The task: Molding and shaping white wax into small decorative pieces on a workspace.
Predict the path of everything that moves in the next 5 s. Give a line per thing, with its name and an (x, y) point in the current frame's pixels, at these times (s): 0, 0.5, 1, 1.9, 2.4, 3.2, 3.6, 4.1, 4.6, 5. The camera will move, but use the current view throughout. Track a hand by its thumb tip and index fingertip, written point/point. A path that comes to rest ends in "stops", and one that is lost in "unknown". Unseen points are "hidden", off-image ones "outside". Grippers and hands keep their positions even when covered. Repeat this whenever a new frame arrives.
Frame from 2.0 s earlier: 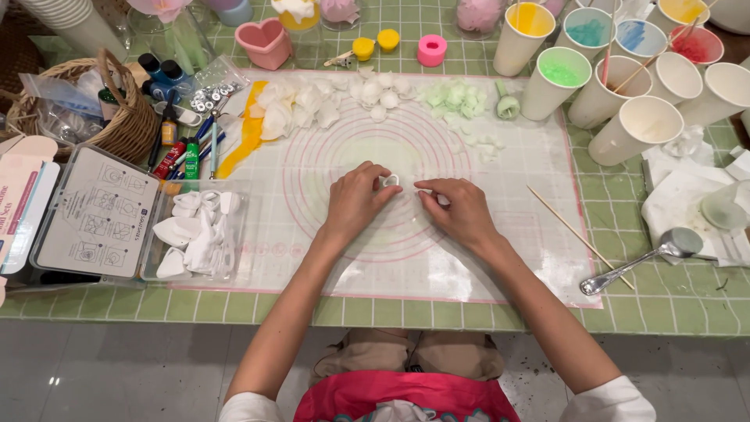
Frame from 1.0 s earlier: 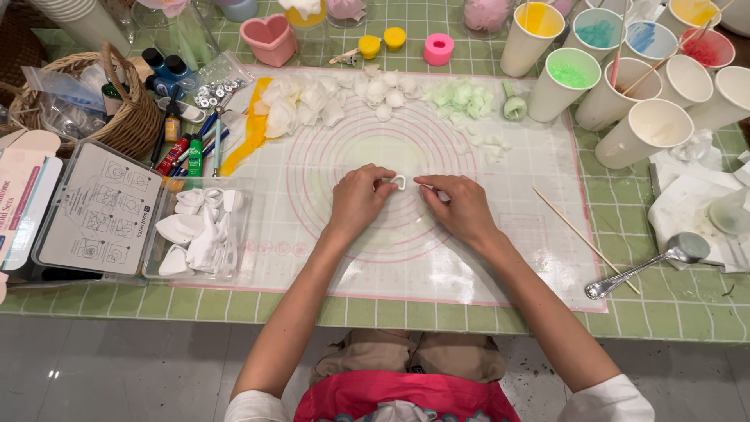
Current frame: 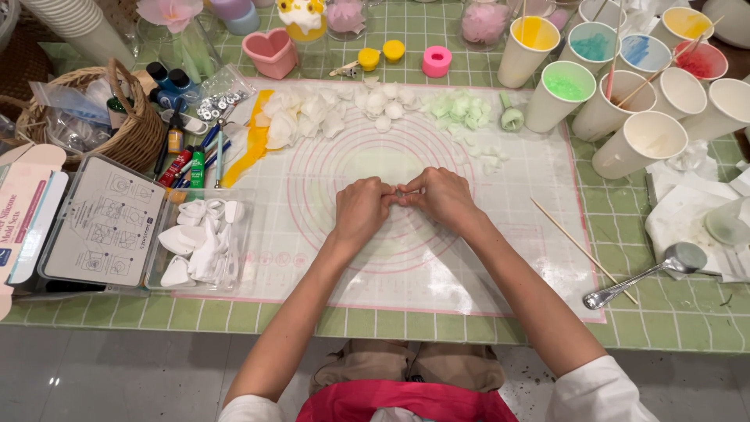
small white petal cutter: hidden hidden hidden (400, 192) (398, 187) (409, 192) (407, 194) (409, 182) (435, 248) (435, 248)
white silicone petal mold half: hidden hidden hidden (432, 200) (435, 199) (441, 202) (440, 202) (451, 194) (460, 191) (466, 189)
white silicone petal mold half: hidden hidden hidden hidden hidden (378, 189) (378, 189) (375, 184) (389, 180) (400, 176)
thin translucent wax petal: hidden hidden hidden hidden hidden hidden hidden (419, 192) (444, 177) (434, 177)
left hand: (394, 196)/(393, 194) (391, 197)/(394, 195) (391, 194)/(396, 191) (406, 201)/(396, 188) (400, 192)/(395, 188) (407, 193)/(407, 192) (406, 195)/(409, 192) (408, 185)/(410, 181) (430, 238)/(437, 230) (428, 171)/(427, 172)
right hand: (401, 204)/(403, 191) (399, 201)/(402, 191) (395, 204)/(400, 192) (413, 211)/(407, 188) (407, 211)/(409, 186) (415, 204)/(408, 181) (412, 207)/(407, 184) (425, 193)/(422, 194) (449, 175)/(444, 178) (440, 180)/(436, 184)

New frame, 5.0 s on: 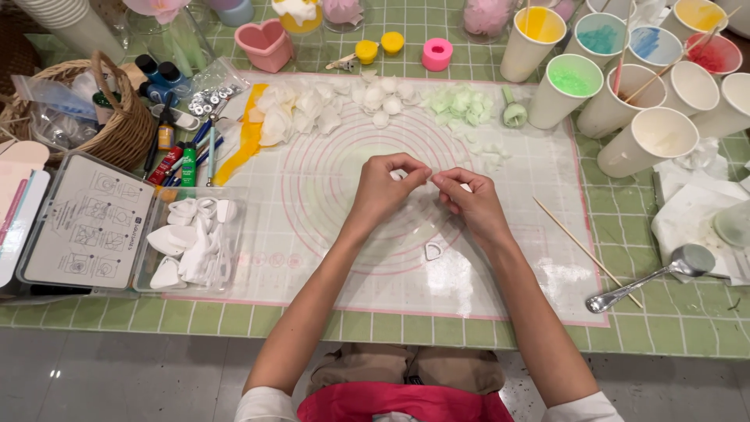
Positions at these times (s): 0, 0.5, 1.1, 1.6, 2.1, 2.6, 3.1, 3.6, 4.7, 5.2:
white silicone petal mold half: (465, 188) (434, 185) (430, 186) (428, 187) (427, 183) (435, 175) hidden hidden (438, 179) (438, 173)
white silicone petal mold half: (396, 175) (397, 185) hidden hidden (388, 173) (419, 160) (437, 174) (438, 178) (438, 177) (438, 170)
left hand: (425, 170)/(424, 170) (427, 180)/(423, 182) (426, 182)/(421, 182) (424, 182)/(416, 185) (385, 156)/(391, 152) (422, 168)/(412, 156) (438, 183)/(434, 165) (441, 187)/(442, 165) (437, 179)/(438, 171) (437, 175)/(438, 164)
right hand: (438, 179)/(434, 182) (447, 171)/(428, 177) (442, 174)/(418, 177) (433, 181)/(418, 174) (439, 177)/(423, 169) (451, 170)/(434, 159) (453, 171)/(435, 161) (456, 172)/(437, 159) (445, 182)/(434, 171) (443, 177)/(434, 163)

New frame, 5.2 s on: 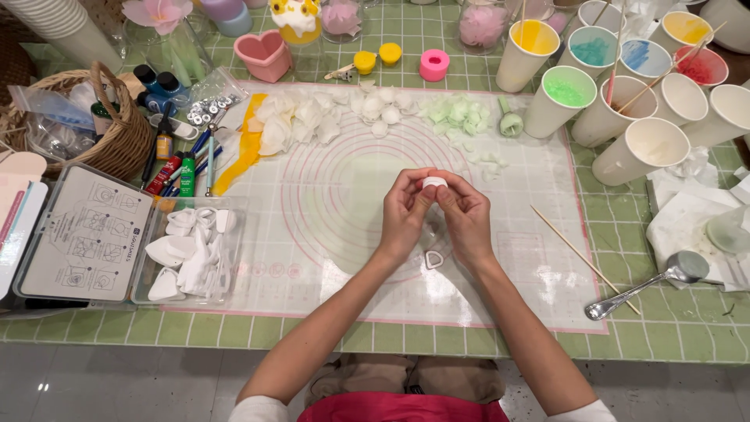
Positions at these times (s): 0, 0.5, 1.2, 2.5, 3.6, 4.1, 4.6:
white silicone petal mold half: (435, 183) (438, 184) (445, 181) (455, 201) hidden hidden hidden
white silicone petal mold half: (435, 181) (437, 181) (407, 189) (417, 198) (390, 192) (390, 193) (386, 188)
thin translucent wax petal: hidden hidden (444, 180) hidden (420, 189) (424, 188) hidden
left hand: (434, 186)/(435, 175) (429, 181)/(433, 169) (409, 170)/(424, 158) (417, 182)/(422, 147) (418, 185)/(416, 192) (419, 182)/(416, 189) (416, 176)/(415, 177)
right hand: (440, 187)/(431, 174) (449, 185)/(439, 163) (462, 176)/(446, 173) (427, 196)/(422, 187) (425, 198)/(427, 189) (429, 193)/(433, 187) (435, 187)/(437, 183)

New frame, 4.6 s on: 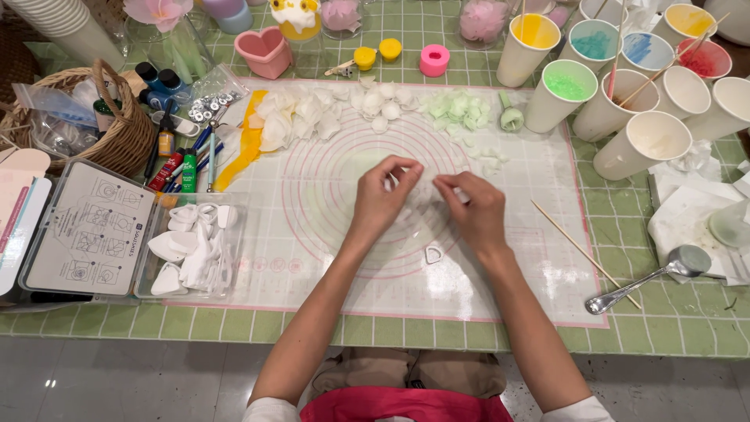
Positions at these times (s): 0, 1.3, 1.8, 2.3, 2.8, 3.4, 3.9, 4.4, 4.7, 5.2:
small white petal cutter: (432, 254) (371, 214) (392, 224) (393, 225) (398, 224) hidden hidden (400, 226) stops
white silicone petal mold half: hidden (481, 192) (439, 231) (432, 238) (432, 236) hidden hidden hidden (433, 242) (433, 242)
left hand: (419, 171)/(418, 171) (381, 233)/(375, 211) (396, 237)/(391, 217) (394, 234)/(391, 216) (396, 228)/(390, 226) (397, 228)/(391, 230) (398, 225)/(392, 228) (398, 232)/(394, 221) (402, 235)/(391, 221) (393, 236)/(394, 219)
right hand: (438, 182)/(440, 178) (459, 181)/(459, 165) (425, 225)/(410, 216) (420, 235)/(405, 228) (418, 233)/(408, 227) (411, 236)/(412, 238) (412, 240)/(414, 236) (427, 241)/(408, 219) (416, 240)/(407, 221) (414, 239)/(407, 221)

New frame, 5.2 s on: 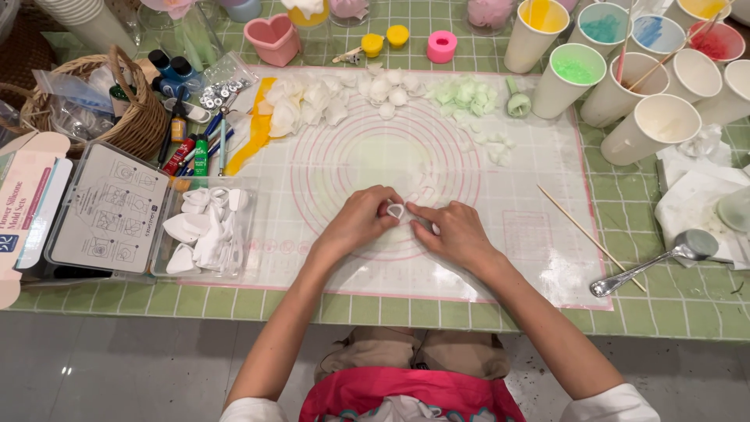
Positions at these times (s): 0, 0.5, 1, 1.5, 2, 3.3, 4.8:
small white petal cutter: (396, 211) (393, 210) (403, 166) (431, 173) (430, 177) (442, 232) (442, 232)
white silicone petal mold half: (435, 227) (434, 228) (443, 210) hidden hidden hidden (434, 187)
left hand: (395, 221)/(396, 205) (392, 220)/(389, 211) (402, 173)/(404, 173) (425, 178)/(428, 176) (428, 182)/(424, 181) (427, 172)/(429, 174) (435, 179)/(418, 178)
right hand: (416, 225)/(410, 207) (414, 225)/(408, 207) (413, 215)/(412, 176) (433, 187)/(430, 164) (433, 191)/(430, 170) (447, 179)/(440, 185) (443, 183)/(433, 175)

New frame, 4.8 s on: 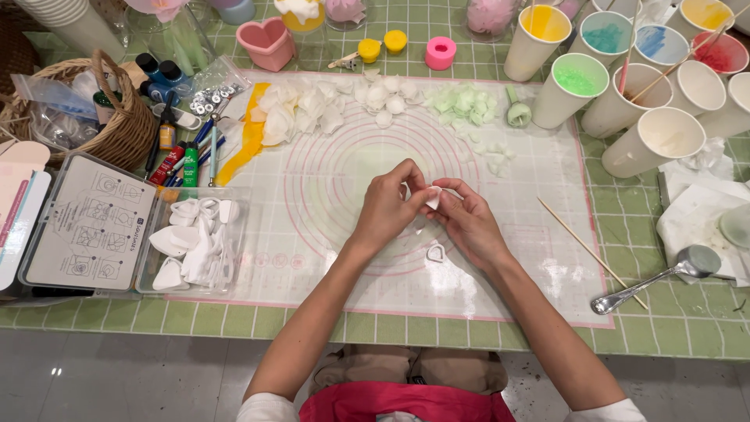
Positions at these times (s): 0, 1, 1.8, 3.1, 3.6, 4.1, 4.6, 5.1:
white silicone petal mold half: (434, 198) (442, 186) (442, 192) (450, 189) (459, 186) (459, 192) hidden hidden
white silicone petal mold half: hidden (411, 176) (440, 190) (447, 187) (441, 186) (429, 189) (403, 188) (406, 191)
thin translucent wax petal: (432, 193) (442, 186) hidden hidden hidden (456, 189) (447, 190) (438, 191)
left hand: (435, 191)/(418, 190) (416, 186)/(408, 167) (438, 203)/(447, 181) (444, 189)/(450, 166) (442, 188)/(443, 176) (449, 191)/(454, 177) (432, 181)/(427, 184) (436, 190)/(431, 194)
right hand: (444, 195)/(433, 185) (457, 184)/(443, 174) (455, 191)/(435, 179) (458, 195)/(449, 172) (466, 188)/(458, 173) (469, 189)/(462, 187) (465, 186)/(466, 195) (445, 200)/(446, 193)

